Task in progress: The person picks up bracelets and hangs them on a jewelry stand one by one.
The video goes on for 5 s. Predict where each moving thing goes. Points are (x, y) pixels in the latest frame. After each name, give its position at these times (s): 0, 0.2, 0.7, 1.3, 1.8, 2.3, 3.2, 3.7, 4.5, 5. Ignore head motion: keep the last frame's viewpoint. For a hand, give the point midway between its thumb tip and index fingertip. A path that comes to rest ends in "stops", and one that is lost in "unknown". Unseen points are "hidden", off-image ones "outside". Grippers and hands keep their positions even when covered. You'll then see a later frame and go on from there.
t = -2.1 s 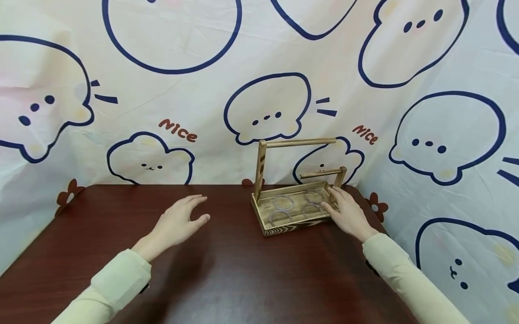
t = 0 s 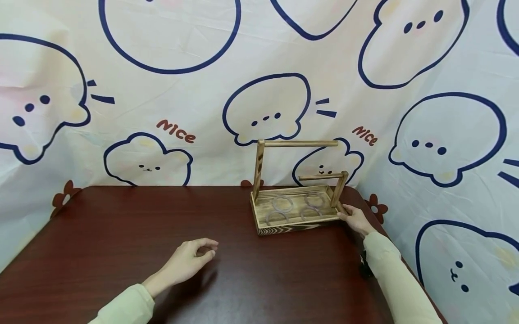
wooden jewelry stand: (296, 200) (296, 200) (297, 200) (296, 200) (294, 201) (289, 202) (271, 207) (262, 210) (248, 221) (246, 225)
translucent lilac bracelet: (314, 201) (314, 203) (315, 203) (316, 203) (314, 204) (309, 205) (294, 210) (286, 212) (275, 224) (274, 227)
translucent lilac bracelet: (310, 213) (308, 214) (309, 214) (309, 214) (307, 215) (301, 218) (286, 223) (277, 226) (264, 239) (262, 244)
left hand: (213, 249) (218, 250) (248, 224) (254, 209) (252, 210) (245, 213) (227, 219) (215, 224) (197, 236) (194, 241)
right hand: (335, 209) (335, 211) (334, 207) (330, 208) (327, 210) (321, 212) (306, 217) (298, 221) (287, 233) (285, 237)

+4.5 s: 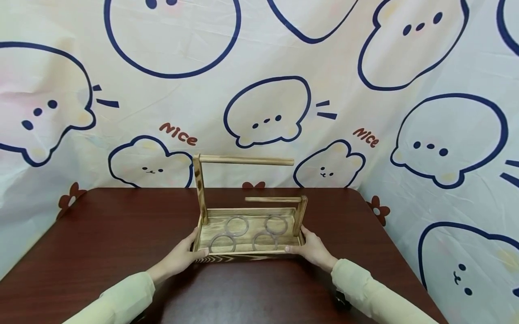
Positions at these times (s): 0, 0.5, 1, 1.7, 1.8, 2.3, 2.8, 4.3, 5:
left hand: (199, 237) (195, 242) (193, 245) (193, 245) (193, 244) (195, 241) (221, 246) (277, 230) (280, 234)

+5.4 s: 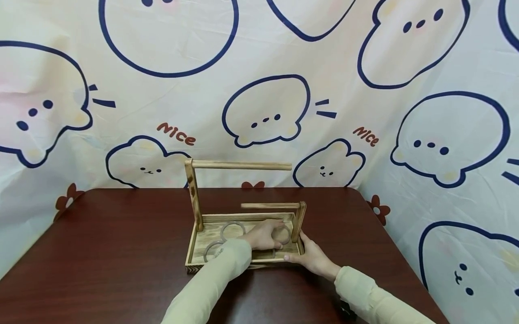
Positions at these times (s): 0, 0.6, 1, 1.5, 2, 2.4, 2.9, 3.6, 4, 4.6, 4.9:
translucent lilac bracelet: (281, 235) (280, 234) (280, 231) (270, 232) (268, 240) (263, 250) (256, 248) (239, 240) (229, 232) (227, 218) (228, 212)
left hand: (279, 235) (280, 234) (278, 231) (271, 230) (269, 240) (267, 248) (258, 245) (238, 239) (228, 230) (226, 218) (226, 211)

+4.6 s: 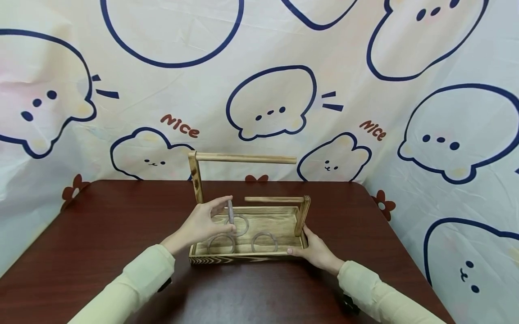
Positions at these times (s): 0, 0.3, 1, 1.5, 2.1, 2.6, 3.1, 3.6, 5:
translucent lilac bracelet: (230, 212) (231, 206) (239, 200) (245, 198) (255, 195) (263, 196) (273, 194) (282, 196) (290, 204)
left hand: (230, 212) (230, 205) (238, 200) (244, 197) (254, 195) (263, 196) (272, 195) (281, 197) (287, 205)

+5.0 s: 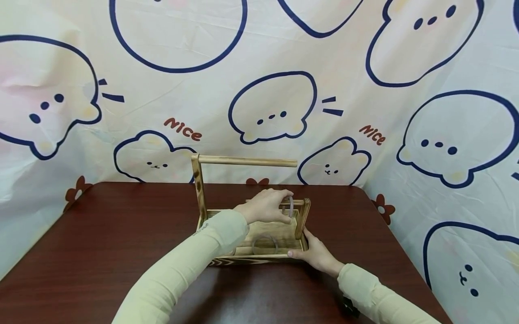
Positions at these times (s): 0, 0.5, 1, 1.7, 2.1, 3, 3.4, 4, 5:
left hand: (288, 207) (288, 208) (290, 202) (286, 192) (275, 185) (242, 217) (245, 227) (260, 242) (263, 237)

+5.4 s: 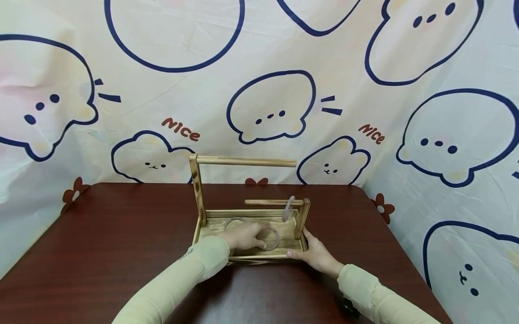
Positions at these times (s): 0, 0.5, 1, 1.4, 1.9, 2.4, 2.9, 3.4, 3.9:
translucent lilac bracelet: (267, 238) (267, 239) (268, 238) (267, 237) (264, 235) (260, 235) (254, 235) (247, 234) (238, 222)
left hand: (264, 236) (267, 239) (267, 241) (266, 239) (264, 234) (263, 236) (257, 234) (248, 233) (236, 221)

